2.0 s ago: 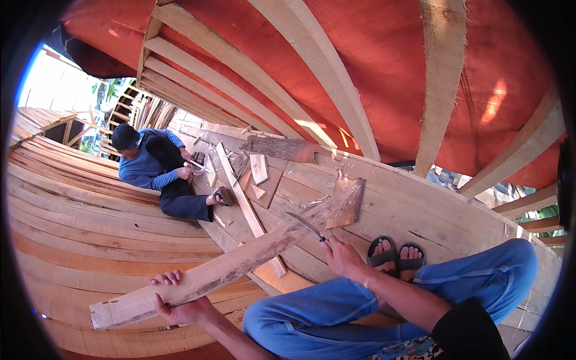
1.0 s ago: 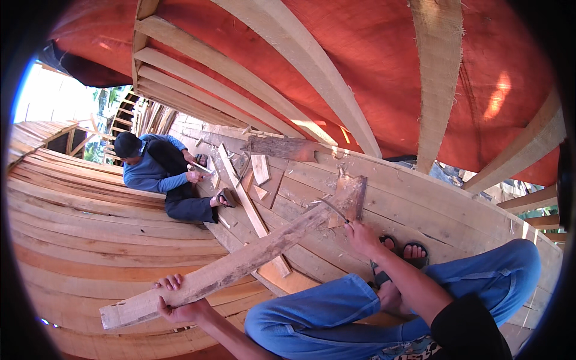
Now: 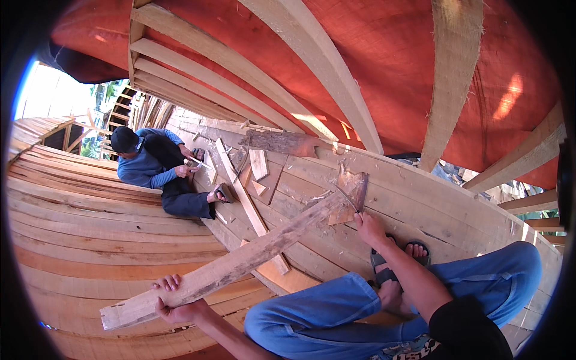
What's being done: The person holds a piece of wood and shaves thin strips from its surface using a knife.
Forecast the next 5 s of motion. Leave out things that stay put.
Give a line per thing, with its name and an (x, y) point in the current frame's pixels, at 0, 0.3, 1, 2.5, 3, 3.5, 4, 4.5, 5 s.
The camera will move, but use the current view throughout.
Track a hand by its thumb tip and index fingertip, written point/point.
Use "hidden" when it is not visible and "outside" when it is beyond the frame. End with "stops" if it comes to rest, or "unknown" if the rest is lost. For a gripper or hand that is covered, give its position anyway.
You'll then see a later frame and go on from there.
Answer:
long wooden plank: (229, 267) (231, 265) (216, 288) (215, 296) (218, 289) (218, 290) (216, 298) stops
curved-blade knife: (352, 203) (352, 201) (269, 257) (295, 237) (285, 245) (276, 253) (273, 262) (289, 243) (289, 241)
left hand: (156, 298)/(156, 288) (157, 296)/(158, 287) (173, 326)/(158, 305) (185, 338)/(170, 319) (178, 332)/(167, 314) (176, 332)/(166, 313) (179, 337)/(168, 319) stops
right hand: (351, 218)/(356, 221) (351, 215)/(356, 220) (291, 266)/(303, 261) (304, 261)/(318, 259) (301, 264)/(315, 260) (296, 269)/(310, 264) (293, 273)/(309, 270) (299, 266)/(314, 264) (301, 261)/(316, 259)

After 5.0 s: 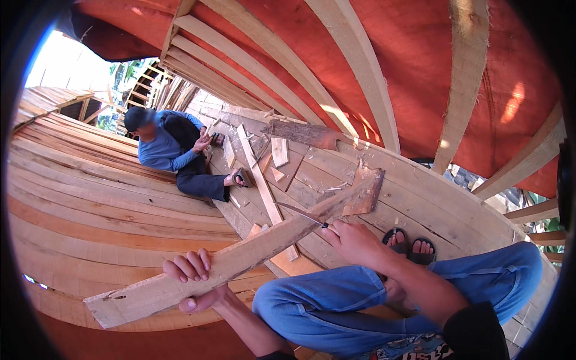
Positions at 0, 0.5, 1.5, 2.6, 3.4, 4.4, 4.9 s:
curved-blade knife: (311, 218) (306, 220) (290, 235) (293, 233) (292, 234) (311, 220) (316, 214)
right hand: (322, 237)/(335, 240) (317, 242)/(328, 243) (315, 244)/(327, 242) (315, 245)/(326, 245) (313, 246)/(326, 245) (322, 239)/(335, 239) (322, 238)/(333, 237)

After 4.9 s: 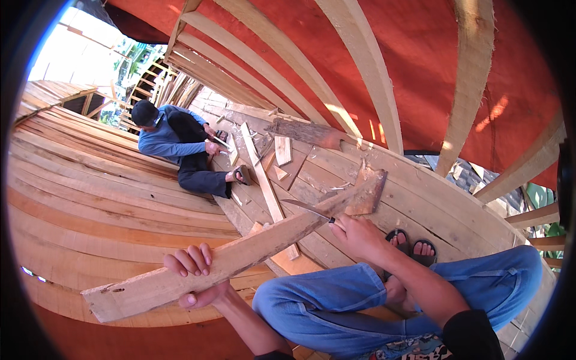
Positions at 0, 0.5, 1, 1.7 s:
curved-blade knife: (318, 212) (313, 215) (298, 227) (317, 214)

